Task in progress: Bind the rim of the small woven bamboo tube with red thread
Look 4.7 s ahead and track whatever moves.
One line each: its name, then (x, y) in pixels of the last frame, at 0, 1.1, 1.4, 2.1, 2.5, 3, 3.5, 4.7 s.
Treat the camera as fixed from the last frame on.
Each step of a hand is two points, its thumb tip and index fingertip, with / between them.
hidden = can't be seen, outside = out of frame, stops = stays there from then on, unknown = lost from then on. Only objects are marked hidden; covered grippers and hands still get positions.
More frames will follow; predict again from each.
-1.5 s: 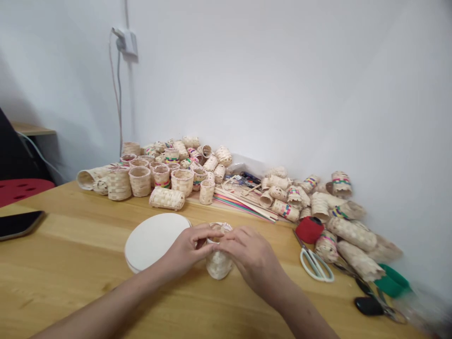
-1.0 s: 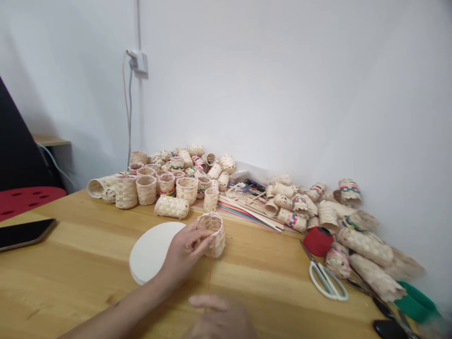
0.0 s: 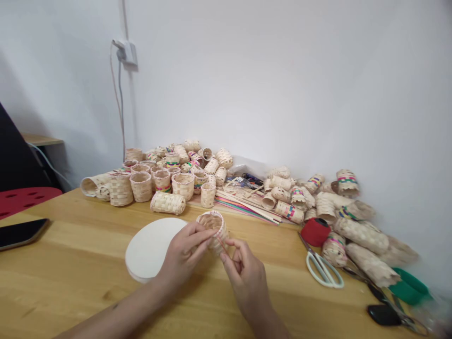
small woven bamboo tube: (213, 232) (213, 237) (218, 249) (222, 260) stops
red thread with needle: (224, 250) (205, 276) (243, 232) (237, 270) (237, 273) (241, 268) hidden hidden
left hand: (210, 239)/(220, 234) (209, 237)/(213, 225) (215, 241)/(215, 247) (221, 259)/(227, 257) (221, 258)/(228, 259) (222, 259)/(228, 263) (218, 268)/(230, 242) (224, 285)/(223, 229)
right hand: (224, 254)/(223, 247) (204, 301)/(203, 320) (259, 233)/(251, 234) (233, 259)/(231, 265) (243, 253)/(234, 239) (248, 253)/(245, 260) (237, 266)/(232, 268) (240, 261)/(238, 267)

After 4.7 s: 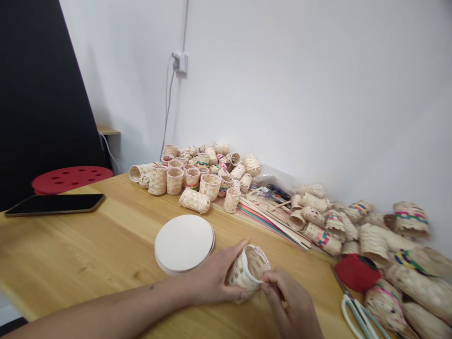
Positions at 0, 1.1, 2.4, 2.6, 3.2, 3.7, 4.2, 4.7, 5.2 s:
small woven bamboo tube: (246, 271) (250, 279) (247, 256) (242, 265) (240, 262) (237, 291) (282, 311) (287, 323) (285, 321)
red thread with needle: hidden hidden (279, 263) (273, 250) (273, 249) (298, 273) (291, 273) (303, 272) (304, 279)
left hand: (244, 302)/(247, 240) (242, 275)/(246, 241) (238, 236)/(223, 247) (237, 236)/(218, 252) (233, 235)/(215, 250) (240, 247)/(227, 260) (279, 264)/(271, 237) (311, 279)/(294, 286) (311, 283)/(291, 288)
right hand: (266, 282)/(262, 288) (266, 281)/(262, 286) (318, 256)/(311, 251) (320, 256)/(316, 253) (330, 257)/(325, 255) (328, 255)/(320, 249) (299, 269)/(292, 264) (308, 261)/(302, 259) (315, 263)/(309, 274)

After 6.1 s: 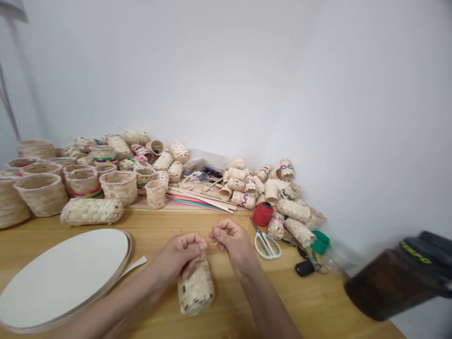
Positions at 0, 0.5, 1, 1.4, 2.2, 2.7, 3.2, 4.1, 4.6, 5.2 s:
small woven bamboo tube: (196, 284) (199, 285) (208, 269) (199, 275) (166, 271) (164, 272) (160, 283) (155, 296) (151, 296) (156, 290)
red thread with needle: (210, 244) (212, 249) (209, 247) (206, 245) (181, 250) (184, 253) (188, 256) hidden hidden hidden
left hand: (210, 242)/(203, 254) (213, 250)/(209, 252) (190, 244)/(190, 231) (198, 255)/(192, 258) (160, 275)/(154, 276) (156, 283)/(162, 276) (150, 293)/(141, 287) (150, 280)/(156, 291) (143, 286)/(147, 297) (152, 288)/(162, 287)
right hand: (212, 229)/(215, 231) (220, 228)/(216, 229) (217, 222)/(217, 221) (210, 230)/(206, 228) (182, 266)/(173, 258) (171, 276)/(176, 277) (199, 247)/(193, 241) (177, 285)/(180, 291) (155, 304)/(156, 291) (169, 281)/(171, 292)

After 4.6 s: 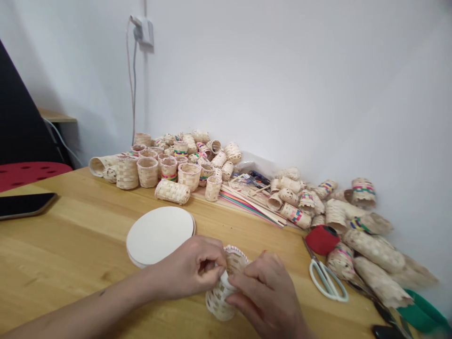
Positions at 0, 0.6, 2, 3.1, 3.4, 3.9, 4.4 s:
small woven bamboo tube: (225, 282) (231, 280) (229, 268) (229, 266) (231, 263) (232, 262) (235, 257)
left hand: (217, 270)/(221, 281) (231, 277)/(240, 280) (228, 254)/(229, 262) (227, 259)/(230, 267) (228, 263)/(229, 277) (227, 274)/(227, 285) (228, 275)/(225, 289)
right hand: (231, 293)/(231, 281) (239, 276)/(241, 288) (255, 257)/(244, 245) (256, 258)/(246, 255) (258, 261)/(246, 258) (254, 264)/(239, 269) (249, 268)/(237, 272)

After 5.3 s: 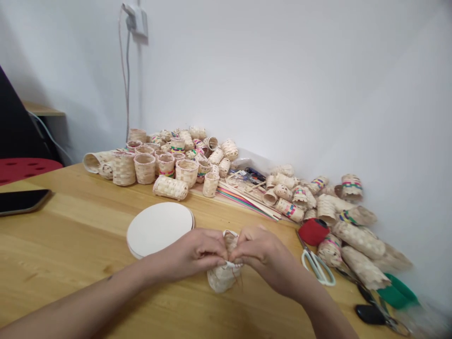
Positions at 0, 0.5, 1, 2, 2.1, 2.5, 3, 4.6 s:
small woven bamboo tube: (225, 264) (223, 263) (223, 271) (223, 272) (222, 272) (224, 267) (225, 242) (223, 251)
red thread with needle: (236, 274) (233, 269) (231, 280) (230, 282) (231, 282) (231, 274) (231, 247) (224, 222)
left hand: (229, 263)/(228, 273) (226, 259)/(226, 267) (230, 268)/(227, 280) (227, 268)/(226, 278) (229, 267)/(226, 278) (228, 264)/(226, 271) (222, 237)/(221, 245) (219, 228)/(218, 236)
right hand: (234, 253)/(230, 265) (238, 246)/(230, 251) (233, 261)/(230, 273) (231, 258)/(232, 272) (230, 261)/(232, 275) (235, 249)/(230, 258) (253, 223)/(247, 210) (231, 206)/(226, 204)

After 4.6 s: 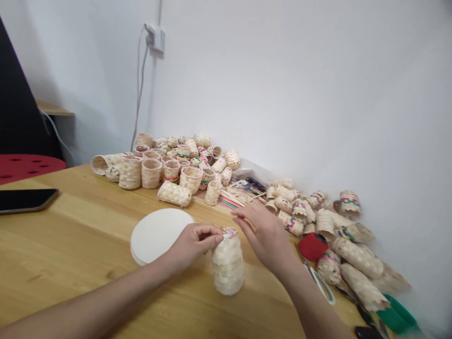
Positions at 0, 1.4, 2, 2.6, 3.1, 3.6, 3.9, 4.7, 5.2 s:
small woven bamboo tube: (227, 262) (219, 219) (222, 223) (222, 230) (226, 236) (226, 251) (226, 250) (223, 269) (225, 269)
red thread with needle: (230, 232) (226, 257) (229, 248) (226, 249) (231, 250) (236, 250) (238, 261) (245, 256) (247, 261)
left hand: (225, 238)/(223, 246) (216, 236)/(223, 235) (219, 241)/(227, 240) (220, 240)/(229, 239) (222, 242)/(231, 242) (226, 244)/(225, 248) (227, 242)/(228, 250) (229, 257)/(227, 267) (233, 261)/(228, 271)
right hand: (237, 217)/(232, 215) (246, 271)/(244, 264) (237, 243)/(230, 246) (225, 248)/(226, 249) (224, 263)/(228, 281) (241, 248)/(238, 263) (241, 248)/(237, 260) (248, 244)/(235, 243) (244, 250)/(239, 257)

